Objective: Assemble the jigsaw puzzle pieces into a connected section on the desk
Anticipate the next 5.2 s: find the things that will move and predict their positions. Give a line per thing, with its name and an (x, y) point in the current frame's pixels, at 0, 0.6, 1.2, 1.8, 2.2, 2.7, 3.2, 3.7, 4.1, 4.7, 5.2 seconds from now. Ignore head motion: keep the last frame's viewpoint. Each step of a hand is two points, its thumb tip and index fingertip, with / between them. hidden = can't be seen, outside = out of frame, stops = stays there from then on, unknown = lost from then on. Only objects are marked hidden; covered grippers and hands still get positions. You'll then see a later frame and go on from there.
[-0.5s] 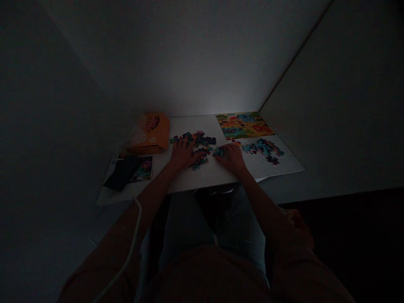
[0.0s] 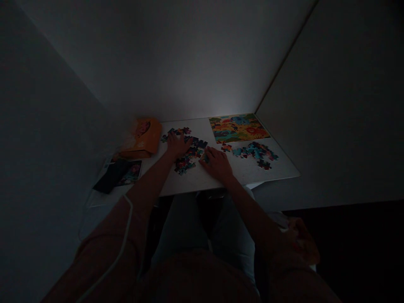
red and navy puzzle piece: hidden hidden hidden hidden hidden hidden hidden (170, 169) (171, 171) (182, 176) (178, 183)
purple, teal and white puzzle piece: hidden hidden hidden hidden hidden (188, 169) (201, 168) stops
left hand: (192, 139)/(180, 133) (198, 142)/(193, 133) (194, 158)/(193, 147) (193, 150)/(189, 140) (181, 171)/(182, 155) (180, 186)/(185, 170) (181, 177)/(184, 163) (172, 169)/(167, 157) (175, 173)/(170, 164) (177, 179)/(181, 170) (179, 185)/(179, 175)
right hand: (199, 162)/(197, 151) (198, 163)/(201, 148) (200, 162)/(204, 149) (201, 163)/(200, 152) (201, 167)/(195, 158) (195, 175)/(190, 166) (206, 173)/(203, 163) (199, 160)/(203, 152) (190, 151)/(195, 145) (207, 166)/(209, 161) (205, 170)/(208, 162)

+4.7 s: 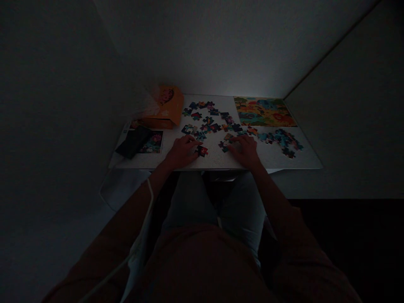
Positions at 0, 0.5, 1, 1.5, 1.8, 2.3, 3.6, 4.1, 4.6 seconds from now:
red and navy puzzle piece: (203, 151) (199, 158) (197, 154) (199, 155) (198, 155) (198, 153) (214, 140) stops
purple, teal and white puzzle piece: (223, 146) (223, 146) (223, 146) (223, 146) (223, 146) (223, 146) (224, 151) (216, 157) (187, 160)
white and green puzzle piece: (189, 129) (189, 129) (189, 129) (189, 129) (189, 129) (189, 129) (188, 131) (197, 145) (193, 146)
left hand: (197, 154)/(201, 145) (200, 160)/(199, 150) (197, 162)/(192, 149) (196, 160)/(193, 152) (196, 160)/(194, 152) (196, 157)/(194, 150) (189, 147)/(188, 139) (198, 158)/(197, 145) (189, 163)/(190, 154)
right hand: (228, 145)/(229, 141) (225, 149)/(228, 142) (226, 151)/(227, 143) (226, 144)/(228, 140) (214, 131)/(220, 125) (226, 134)/(224, 129) (227, 155)/(226, 151) (220, 160)/(218, 156) (199, 152)/(192, 144)

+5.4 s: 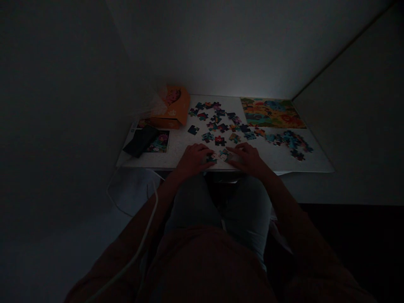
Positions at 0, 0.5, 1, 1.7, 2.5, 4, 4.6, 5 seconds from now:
green and orange puzzle piece: (235, 138) (235, 138) (235, 138) (235, 138) (233, 141) (236, 156) stops
right hand: (229, 161)/(226, 151) (230, 162)/(231, 154) (225, 162)/(224, 155) (224, 161)/(224, 151) (234, 146)/(237, 142) (235, 161)/(237, 152) (233, 161)/(232, 151) (234, 162)/(230, 159)

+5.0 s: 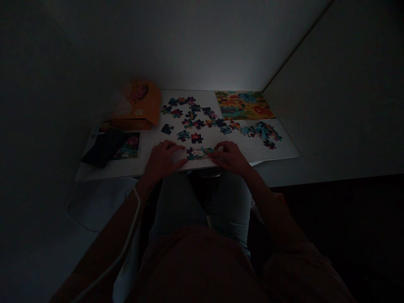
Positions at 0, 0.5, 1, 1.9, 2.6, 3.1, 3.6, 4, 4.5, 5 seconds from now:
purple, teal and white puzzle piece: (191, 154) (207, 148) stops
white and green puzzle piece: (201, 154) (216, 149) stops
green and orange puzzle piece: (211, 153) (226, 149) stops
teal patterned puzzle piece: (184, 136) (184, 136) (175, 131) (174, 133) (173, 131) (173, 131) (173, 131) (173, 131) (175, 133) (174, 144)
left hand: (186, 159)/(184, 149) (192, 153)/(195, 144) (191, 152)/(190, 140) (177, 133)/(169, 125) (187, 102)/(191, 98) (192, 101)/(186, 100) (185, 107)/(182, 104) (172, 128)/(175, 123) (182, 152)/(179, 138) (173, 150)/(171, 138)
right hand: (213, 159)/(208, 156) (226, 157)/(221, 153) (229, 155)/(224, 151) (230, 140)/(228, 142) (230, 140)/(227, 142) (229, 140)/(225, 142) (230, 140)/(228, 143) stops

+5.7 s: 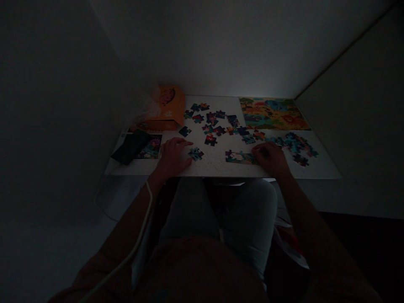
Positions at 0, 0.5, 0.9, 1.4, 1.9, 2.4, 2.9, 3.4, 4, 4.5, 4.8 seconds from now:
left hand: (189, 159)/(192, 148) (197, 161)/(196, 148) (195, 161)/(193, 151) (193, 155)/(197, 150) (192, 156)/(197, 148) (193, 155)/(193, 147) (190, 152)/(195, 147) (193, 157)/(196, 145) (189, 150)/(184, 151) (191, 161)/(192, 149) (193, 161)/(191, 150)
right hand: (253, 150)/(254, 152) (253, 151)/(254, 152) (247, 155)/(249, 152) (244, 162)/(245, 154) stops

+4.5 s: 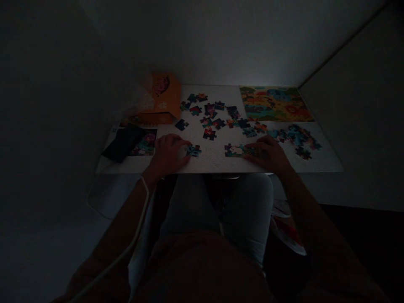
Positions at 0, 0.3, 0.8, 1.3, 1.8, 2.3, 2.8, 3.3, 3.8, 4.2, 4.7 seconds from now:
dark multicolored puzzle piece: (185, 106) (185, 106) (185, 106) (185, 106) (185, 106) (187, 105) (272, 135) (254, 142) (248, 143) (247, 143) (242, 143)
left hand: (189, 157)/(190, 144) (191, 156)/(188, 145) (190, 155)/(188, 146) (192, 155)/(191, 146) (192, 156)/(192, 146) (193, 157)/(193, 146) (203, 157)/(205, 148) (226, 174)/(231, 153) (222, 175)/(228, 156) (218, 176)/(225, 157) (211, 168)/(212, 149)
right hand: (244, 154)/(244, 147) (245, 154)/(245, 147) (244, 154)/(241, 148) (247, 153)/(242, 146) (189, 114)/(192, 107) (187, 111)/(190, 105) (263, 139)/(263, 131) (253, 151)/(250, 139) (245, 161)/(242, 146) (243, 162)/(240, 146) (247, 150)/(242, 140)

